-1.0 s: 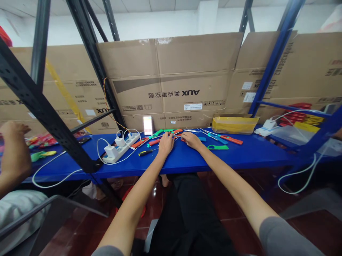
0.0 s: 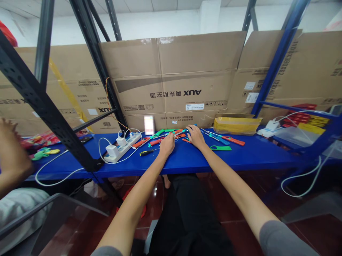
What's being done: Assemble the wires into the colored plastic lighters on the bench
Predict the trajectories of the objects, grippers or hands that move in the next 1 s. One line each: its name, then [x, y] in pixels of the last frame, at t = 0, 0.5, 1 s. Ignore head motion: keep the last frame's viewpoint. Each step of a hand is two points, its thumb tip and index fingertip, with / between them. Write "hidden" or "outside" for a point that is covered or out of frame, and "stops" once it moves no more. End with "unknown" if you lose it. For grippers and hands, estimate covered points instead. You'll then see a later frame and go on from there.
left hand: [175, 137]/[174, 137] [174, 136]/[174, 135] [170, 134]/[169, 132]

